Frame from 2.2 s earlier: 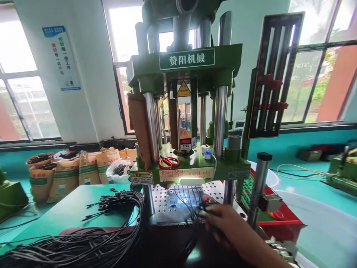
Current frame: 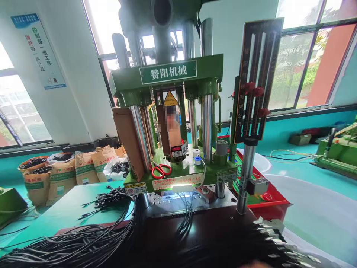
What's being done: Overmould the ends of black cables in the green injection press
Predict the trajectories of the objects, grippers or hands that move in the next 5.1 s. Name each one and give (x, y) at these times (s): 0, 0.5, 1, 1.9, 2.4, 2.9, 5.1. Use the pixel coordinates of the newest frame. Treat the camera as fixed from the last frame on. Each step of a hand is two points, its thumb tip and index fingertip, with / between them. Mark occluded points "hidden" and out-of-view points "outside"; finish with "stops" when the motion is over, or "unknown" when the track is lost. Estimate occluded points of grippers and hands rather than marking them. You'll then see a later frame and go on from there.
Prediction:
bunch of black cables: (187, 216) (186, 215) (168, 226) (185, 221) stops

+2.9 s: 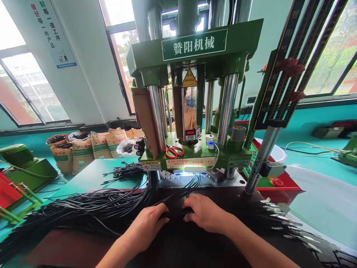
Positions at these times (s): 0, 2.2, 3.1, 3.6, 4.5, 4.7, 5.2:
bunch of black cables with metal terminals: hidden (239, 235) (212, 227) (214, 228) (218, 231) (218, 232) (218, 225)
long dark metal fixture bar: (212, 176) (212, 176) (212, 176) (229, 199) (229, 213) (228, 214) (238, 218)
right hand: (186, 220)/(183, 215) (216, 204)/(226, 218) (203, 188)/(201, 187) (250, 216)/(233, 200) (238, 212)/(226, 206) (237, 214)/(225, 207) (246, 216)/(234, 209)

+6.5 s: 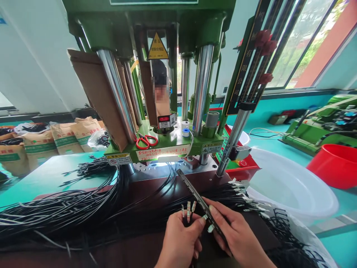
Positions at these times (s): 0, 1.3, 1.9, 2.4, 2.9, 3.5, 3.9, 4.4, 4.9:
bunch of black cables with metal terminals: (190, 220) (190, 221) (193, 225) (196, 224) (195, 227) stops
long dark metal fixture bar: (204, 210) (203, 210) (210, 214) (209, 218) (207, 222) (207, 219) stops
left hand: (207, 215)/(201, 222) (198, 209)/(194, 221) (190, 215)/(189, 209) (198, 212)/(195, 217) (198, 216)/(193, 221) (184, 203)/(184, 212) (188, 209)/(188, 218) stops
right hand: (211, 207)/(201, 200) (210, 210)/(199, 202) (219, 212)/(207, 204) (215, 214)/(203, 208) (212, 219)/(199, 212) stops

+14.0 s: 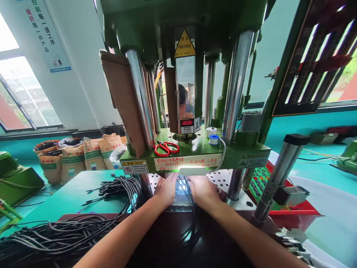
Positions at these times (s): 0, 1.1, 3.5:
left hand: (179, 184)/(179, 176) (180, 188)/(186, 177) (181, 191)/(190, 181)
right hand: (192, 180)/(189, 181) (193, 178)/(190, 177) (199, 180)/(196, 181)

